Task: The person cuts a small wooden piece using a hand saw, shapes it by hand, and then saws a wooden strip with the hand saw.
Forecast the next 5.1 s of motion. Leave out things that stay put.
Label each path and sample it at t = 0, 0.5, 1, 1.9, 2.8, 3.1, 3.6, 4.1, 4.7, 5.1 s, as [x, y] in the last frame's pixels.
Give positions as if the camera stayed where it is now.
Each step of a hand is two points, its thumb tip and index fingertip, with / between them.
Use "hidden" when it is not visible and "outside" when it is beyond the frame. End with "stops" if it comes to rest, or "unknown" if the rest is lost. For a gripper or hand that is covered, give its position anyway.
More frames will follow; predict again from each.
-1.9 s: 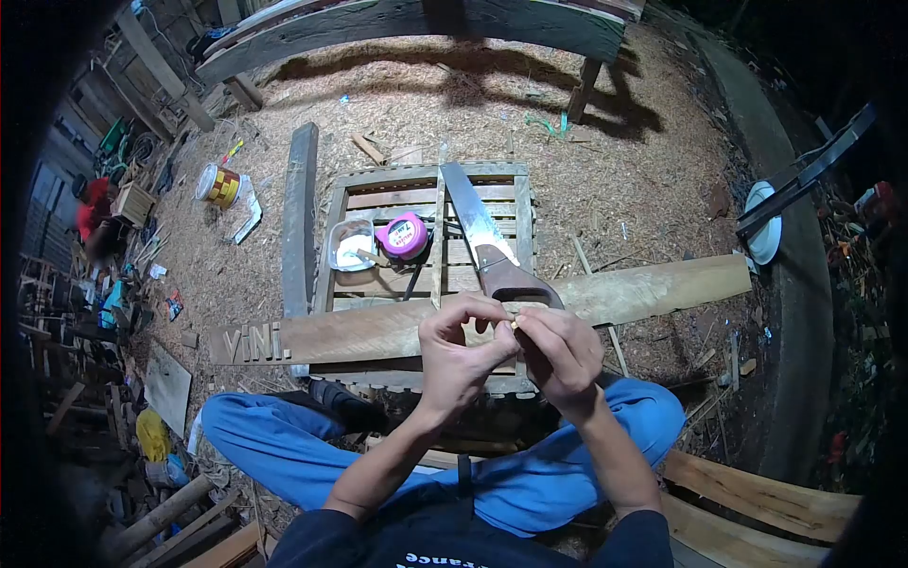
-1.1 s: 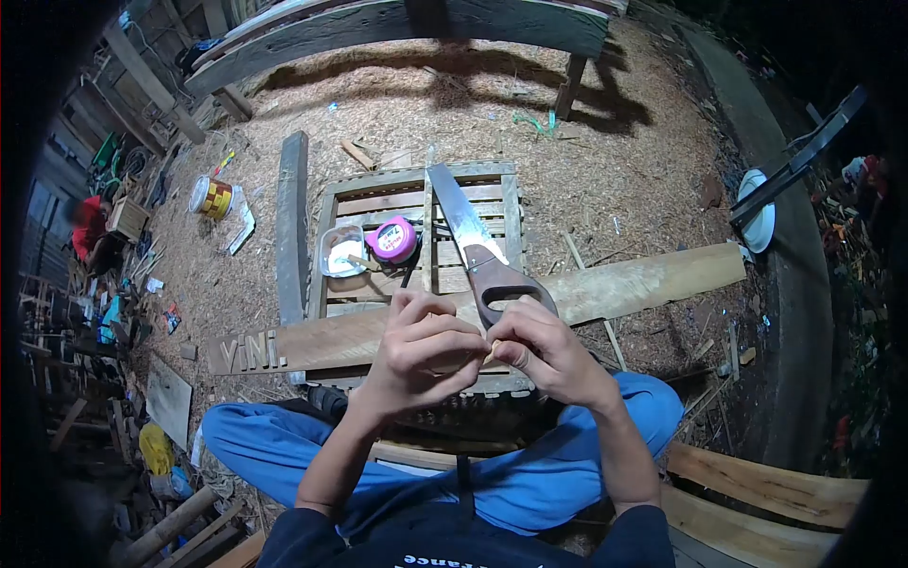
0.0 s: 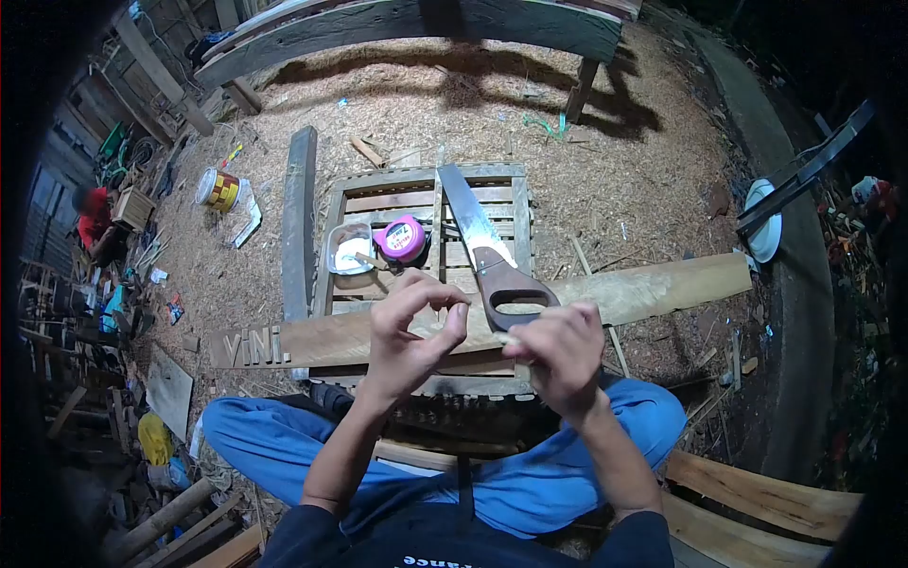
small wooden piece: [505, 338] [520, 314] [514, 316] [508, 323] [477, 334] [469, 341] [424, 333] [401, 334] [424, 352] [423, 360]
left hand: [463, 311]/[462, 303] [500, 330]/[497, 316] [496, 324]/[501, 308] [480, 335]/[481, 321] [472, 341]/[471, 325] [458, 348]/[459, 334] [399, 331]/[401, 311] [384, 321]/[379, 306] stops
right hand: [510, 343]/[520, 335] [531, 313]/[531, 316] [514, 333]/[521, 306] [512, 347]/[516, 323] [489, 357]/[477, 327] [478, 362]/[465, 333] [439, 341]/[442, 335] [421, 341]/[411, 337] [445, 359]/[434, 355] [438, 371]/[430, 365]

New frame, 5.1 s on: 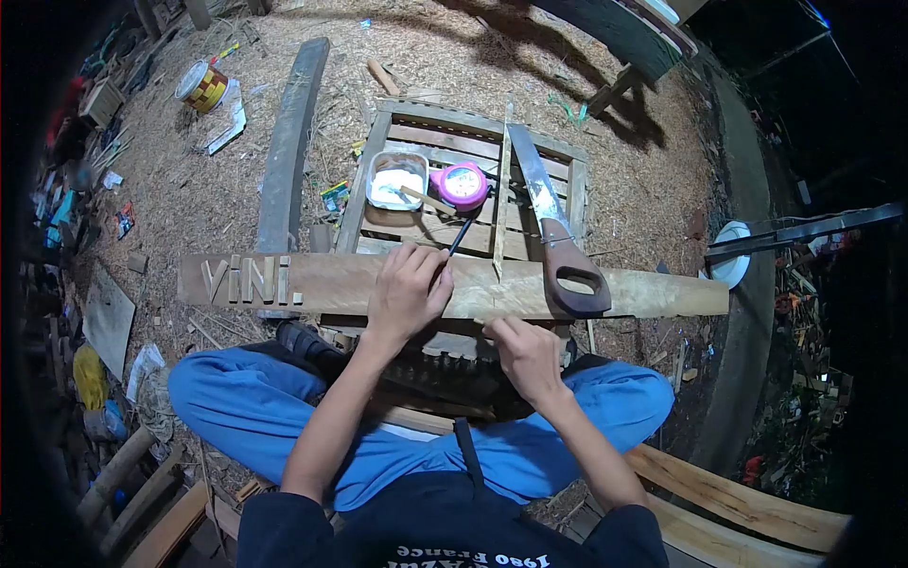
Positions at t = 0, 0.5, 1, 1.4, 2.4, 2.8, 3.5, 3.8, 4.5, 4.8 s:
small wooden piece: [481, 322] [469, 343] [496, 310] [479, 300] [484, 278] [476, 320] [481, 280] [460, 330] [524, 283] [546, 276]
left hand: [446, 270]/[446, 255] [447, 271]/[444, 257] [445, 272]/[444, 258] [444, 269]/[440, 260] [437, 269]/[439, 258] [437, 269]/[438, 258] [439, 268]/[439, 258] [443, 272]/[444, 257] [508, 296]/[518, 281] [523, 286]/[536, 271]
right hand: [495, 336]/[490, 329] [491, 353]/[482, 345] [495, 324]/[502, 322] [492, 315]/[492, 311] [500, 295]/[504, 295] [482, 321]/[486, 319] [491, 296]/[492, 290] [476, 346]/[475, 337] [534, 272]/[522, 279] [555, 286]/[546, 274]

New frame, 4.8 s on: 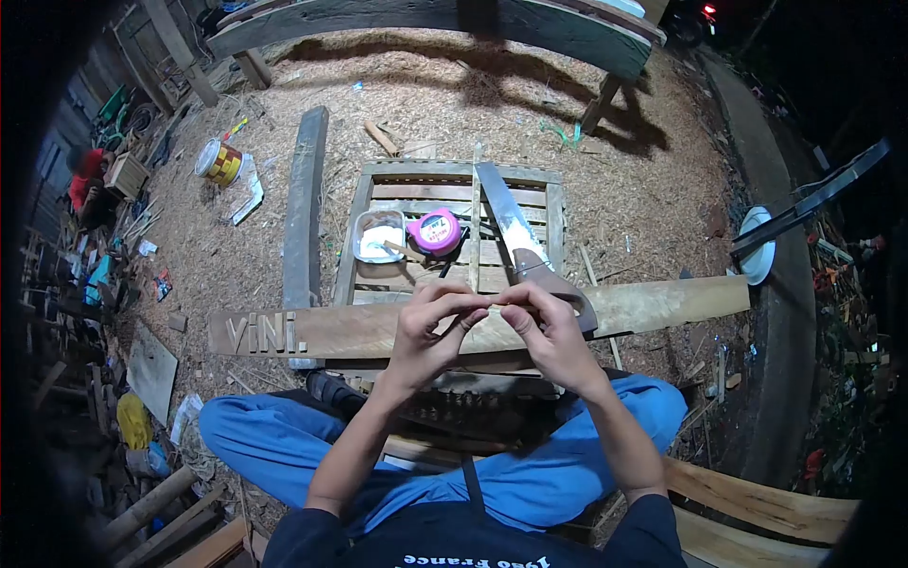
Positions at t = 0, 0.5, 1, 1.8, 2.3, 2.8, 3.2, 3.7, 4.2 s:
long thin wooden strip: [475, 229] [475, 229] [475, 229] [475, 229] [475, 229] [475, 228] [450, 233] [442, 259] [457, 257]
small wooden piece: [495, 305] [501, 316] [490, 330] [442, 332] [456, 340] [518, 282] [483, 294] [451, 307] [470, 327]
left hand: [478, 318]/[484, 301] [486, 329]/[489, 310] [481, 338]/[482, 317] [429, 340]/[428, 329] [442, 347]/[447, 335] [483, 295]/[469, 262] [425, 316]/[420, 295] [420, 362]/[422, 339] [441, 361]/[453, 344]
right hand: [499, 314]/[496, 303] [513, 322]/[506, 313] [496, 338]/[495, 323] [445, 343]/[437, 323] [465, 352]/[459, 329] [525, 294]/[528, 285] [492, 300]/[495, 289] [452, 323]/[454, 309] [479, 330]/[487, 319]

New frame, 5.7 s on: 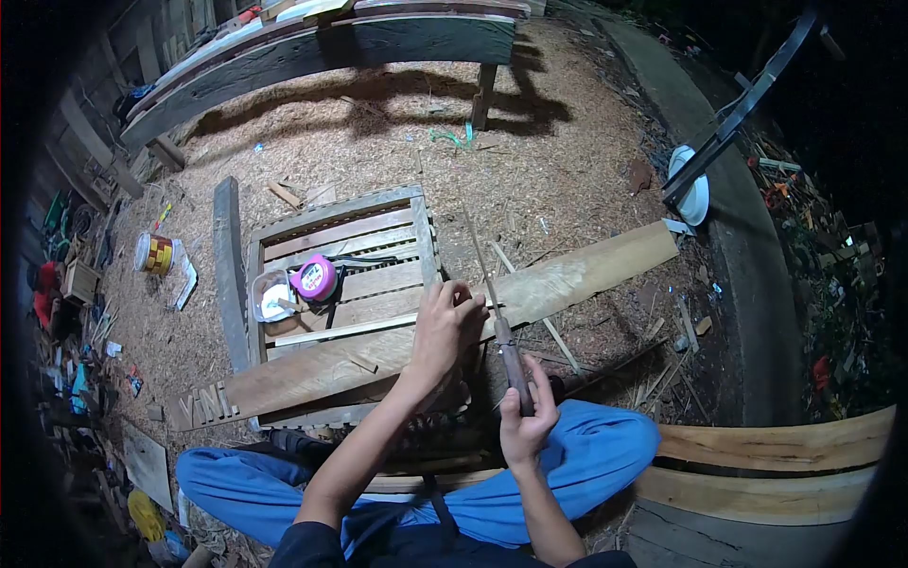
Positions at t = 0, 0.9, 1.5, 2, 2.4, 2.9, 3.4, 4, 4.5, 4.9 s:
hand saw with brown handle: [498, 312] [490, 324] [500, 348] [500, 299] [495, 293] [489, 293] [490, 294] [506, 334] [495, 295] [497, 294]
left hand: [475, 313]/[481, 301] [480, 310]/[475, 300] [483, 308]/[474, 301] [484, 303]/[474, 297] [482, 305]/[472, 299] [482, 308]/[474, 296] [481, 307]/[473, 294] [486, 304]/[475, 297] [482, 304]/[472, 298] [482, 304]/[478, 282]
right hand: [506, 387]/[525, 359] [494, 391]/[509, 371] [504, 404]/[518, 385] [517, 357]/[524, 341] [512, 346]/[516, 334] [505, 346]/[512, 332] [504, 348]/[509, 336] [527, 403]/[531, 389] [511, 354]/[515, 341] [514, 349]/[518, 337]

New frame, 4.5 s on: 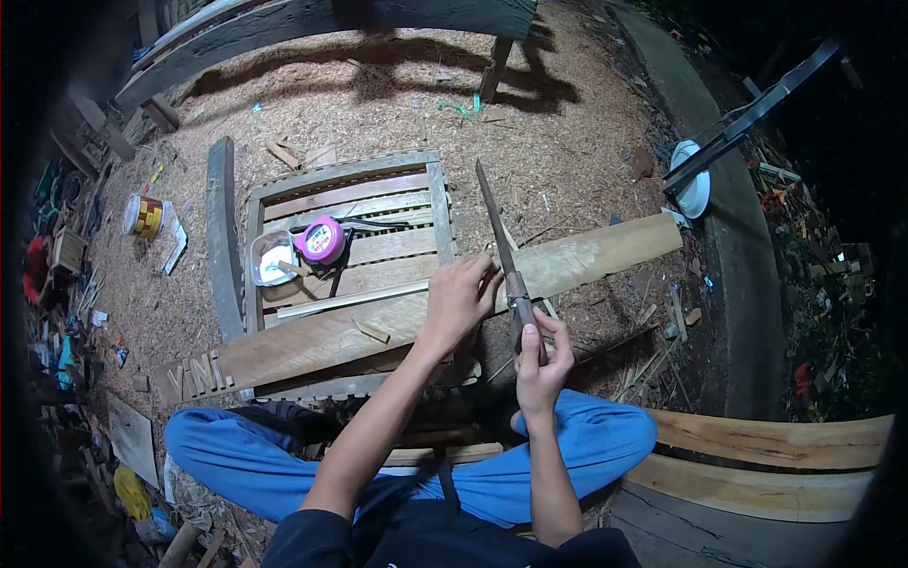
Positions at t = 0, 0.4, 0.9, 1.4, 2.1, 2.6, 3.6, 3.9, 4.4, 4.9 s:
hand saw with brown handle: [511, 267] [512, 266] [510, 265] [529, 272] [509, 264] [525, 271] [546, 282] [509, 266] [505, 265] [539, 279]
right hand: [528, 327]/[530, 314] [530, 322]/[533, 311] [525, 324]/[525, 314] [545, 338]/[547, 323] [529, 319]/[529, 310] [545, 332]/[546, 318] [559, 362]/[561, 345] [532, 319]/[531, 309] [517, 312]/[523, 300] [552, 347]/[556, 330]

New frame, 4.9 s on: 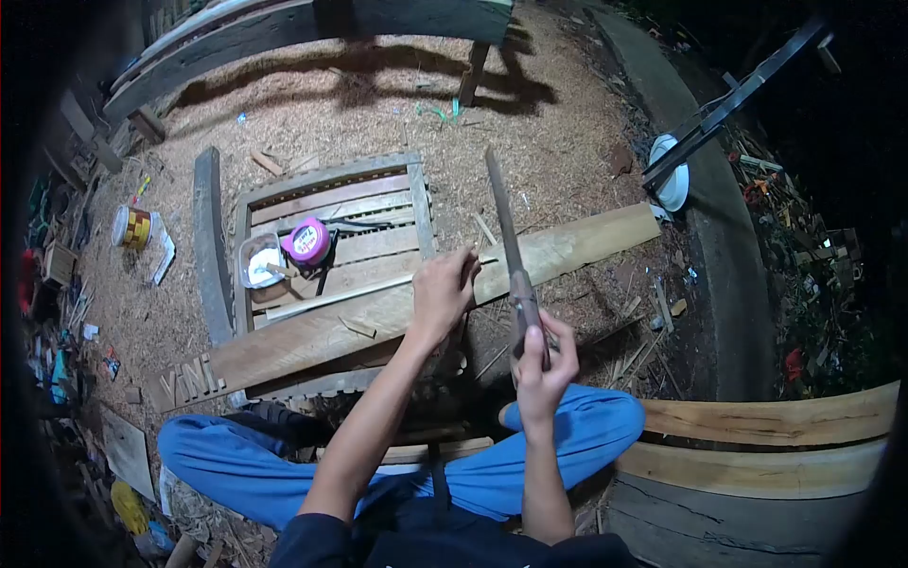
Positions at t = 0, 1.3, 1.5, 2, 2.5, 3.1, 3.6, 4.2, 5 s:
hand saw with brown handle: [516, 267] [510, 288] [505, 258] [491, 252] [491, 251] [506, 262] [492, 256] [522, 272] [492, 251]
right hand: [532, 331]/[535, 316] [536, 368]/[539, 352] [523, 316]/[525, 303] [507, 298]/[509, 290] [510, 296]/[512, 289] [529, 312]/[528, 300] [511, 294]/[512, 286] [533, 346]/[535, 331] [515, 298]/[513, 290]

